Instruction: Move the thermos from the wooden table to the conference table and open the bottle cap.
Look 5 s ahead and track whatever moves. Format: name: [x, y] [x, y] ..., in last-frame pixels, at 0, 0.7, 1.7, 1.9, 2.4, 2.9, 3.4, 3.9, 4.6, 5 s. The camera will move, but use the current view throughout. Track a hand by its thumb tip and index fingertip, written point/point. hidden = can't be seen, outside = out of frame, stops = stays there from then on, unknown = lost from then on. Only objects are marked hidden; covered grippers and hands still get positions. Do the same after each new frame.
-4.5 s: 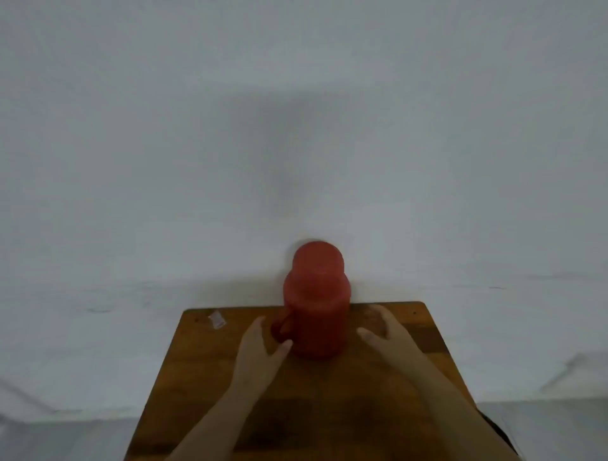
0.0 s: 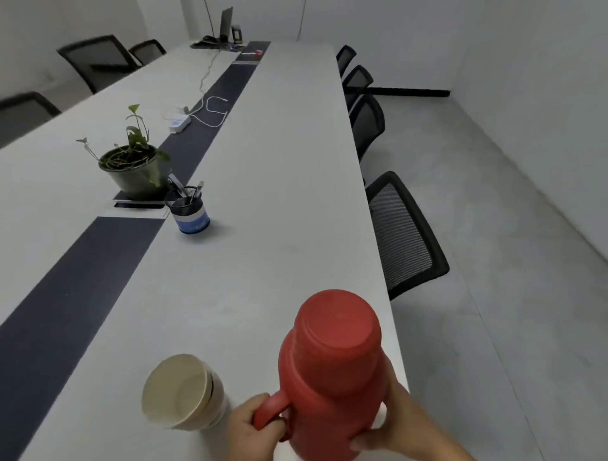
red thermos: [331, 390] [318, 301] [291, 298] [273, 301] [258, 299] [258, 304] [263, 306] [260, 304] stops
red cup-shaped thermos cap: [337, 337] [311, 270] [298, 259] [284, 260] [280, 262] [276, 270] [271, 266] [277, 266] [271, 268] [267, 255]
left hand: [276, 428]/[289, 422] [288, 332]/[289, 327] [258, 300]/[247, 301] [249, 290]/[237, 295] [242, 287]/[233, 294] [240, 283]/[235, 290] [241, 285]/[238, 291] [241, 285]/[235, 291] stops
right hand: [346, 433]/[357, 341] [333, 337]/[333, 268] [285, 255]/[302, 224] [252, 251]/[283, 218] [240, 264]/[264, 222] [253, 278]/[250, 234] [253, 275]/[237, 239] [233, 263]/[250, 219] [244, 289]/[237, 232] [256, 270]/[245, 215]

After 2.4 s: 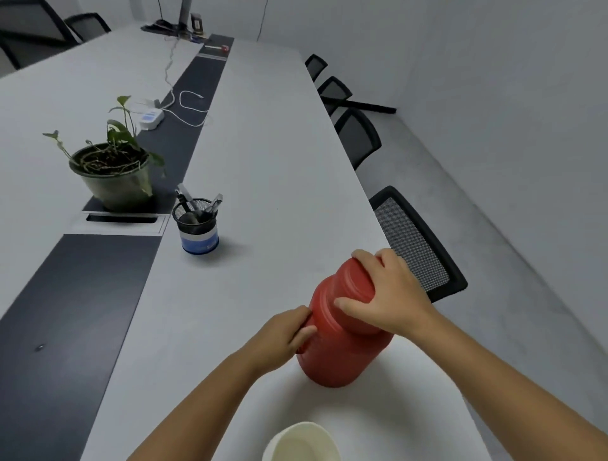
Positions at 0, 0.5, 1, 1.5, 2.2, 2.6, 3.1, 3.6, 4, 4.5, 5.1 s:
red cup-shaped thermos cap: [361, 294] [361, 304] [363, 300] [366, 300] [360, 302] [366, 290] [416, 309] [210, 317] stops
left hand: [316, 323]/[309, 333] [315, 319]/[307, 328] [311, 321]/[312, 329] [312, 321]/[312, 329] [313, 320]/[309, 327] [313, 320]/[311, 327] [284, 312]/[295, 303] [163, 350]/[178, 338] [179, 324]/[182, 318] [270, 320]/[261, 299] [310, 317]/[311, 324]
right hand: [332, 301]/[345, 250] [355, 318]/[333, 265] [366, 317]/[329, 272] [335, 302]/[333, 248] [353, 334]/[322, 263] [376, 312]/[352, 247] [419, 363]/[446, 276] [233, 346]/[232, 288] [353, 294]/[353, 275] [351, 286]/[355, 269] [370, 273]/[375, 272]

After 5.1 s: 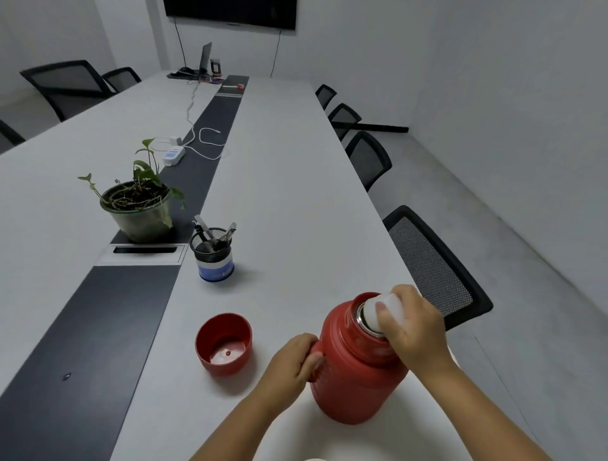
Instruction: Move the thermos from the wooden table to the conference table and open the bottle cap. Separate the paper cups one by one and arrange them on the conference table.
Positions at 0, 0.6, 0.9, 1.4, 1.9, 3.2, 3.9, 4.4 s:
white thermos stopper: [382, 312] [254, 369] [96, 391] [143, 360] [152, 354] stops
stack of paper cups: outside outside outside outside outside outside [143, 446] [134, 436]
left hand: [321, 345]/[323, 352] [189, 415]/[183, 390] outside outside outside outside outside/[126, 452] [176, 456]/[133, 450]
right hand: [376, 299]/[384, 297] [271, 385]/[260, 347] [109, 407]/[116, 381] [141, 369]/[167, 352] outside/[144, 428] outside outside outside/[374, 445]

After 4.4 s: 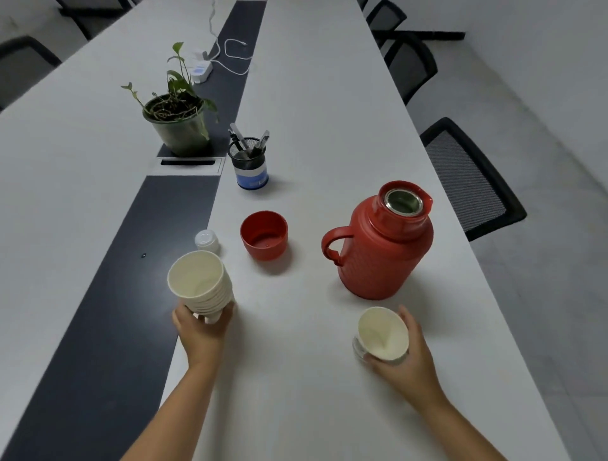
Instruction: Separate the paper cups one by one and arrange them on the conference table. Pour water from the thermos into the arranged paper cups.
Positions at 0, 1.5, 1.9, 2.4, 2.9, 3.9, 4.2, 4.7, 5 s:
red thermos: [383, 242] [383, 242] [383, 242] [386, 241] [380, 301] [375, 368] [366, 395] [349, 401] [348, 401]
white paper cup: [380, 336] [265, 353] [245, 361] stops
left hand: [234, 305]/[202, 298] [230, 440]/[202, 418] [215, 453]/[188, 429] [225, 436]/[195, 404] [285, 444]/[272, 423] [380, 419]/[334, 341] [366, 443]/[319, 369] [345, 442]/[309, 381] [342, 442]/[310, 387]
right hand: [360, 360]/[391, 306] [260, 384]/[267, 319] [268, 390]/[266, 323] [320, 237]/[317, 247] [412, 335]/[418, 348] [408, 353]/[425, 360] [390, 369]/[399, 376] [350, 365]/[360, 370] [345, 362]/[354, 368]

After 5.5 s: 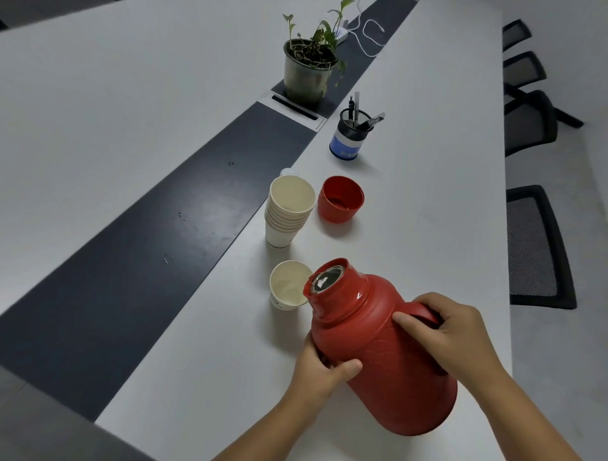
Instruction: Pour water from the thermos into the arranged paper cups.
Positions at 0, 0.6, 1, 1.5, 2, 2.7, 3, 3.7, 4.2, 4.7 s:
red thermos: [382, 349] [382, 351] [384, 353] [384, 355] [384, 353] [378, 337] [390, 320] [436, 248] [436, 230] [436, 230]
left hand: [365, 372]/[343, 328] [364, 373]/[344, 332] [365, 375]/[344, 333] [367, 377]/[344, 335] [376, 380]/[345, 331] [374, 378]/[342, 310] [394, 364]/[372, 284] [444, 274]/[437, 218] [421, 253]/[410, 203] [203, 294]/[201, 275]
right hand: [390, 317]/[403, 322] [389, 317]/[403, 323] [390, 317]/[406, 325] [389, 318]/[403, 324] [388, 317]/[401, 322] [405, 326]/[426, 329] [433, 337]/[439, 333] [457, 275]/[466, 268] [465, 260]/[476, 249] [307, 230]/[314, 210]

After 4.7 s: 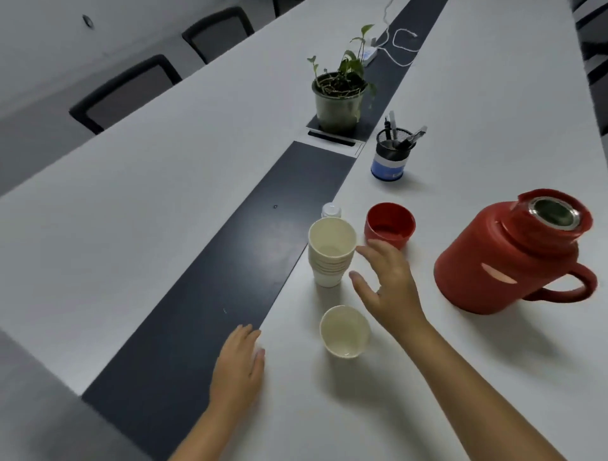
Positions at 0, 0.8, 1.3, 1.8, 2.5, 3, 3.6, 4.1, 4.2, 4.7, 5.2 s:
red thermos: [511, 255] [511, 255] [511, 255] [511, 255] [511, 255] [511, 255] [522, 265] outside outside outside outside
white paper cup: hidden [335, 240] [403, 247] [322, 418] [309, 405] stops
left hand: [258, 345]/[255, 324] [338, 272]/[330, 232] [338, 280]/[322, 232] [267, 400]/[264, 401] [253, 393]/[256, 364] [483, 296]/[464, 254] [535, 295]/[516, 229] [594, 438]/[548, 326] outside/[550, 359] outside outside
right hand: [352, 274]/[357, 251] [346, 259]/[347, 253] [396, 274]/[429, 274] [295, 448]/[336, 393] [306, 448]/[344, 395] [568, 347]/[591, 323] [547, 300]/[565, 309] outside outside outside outside

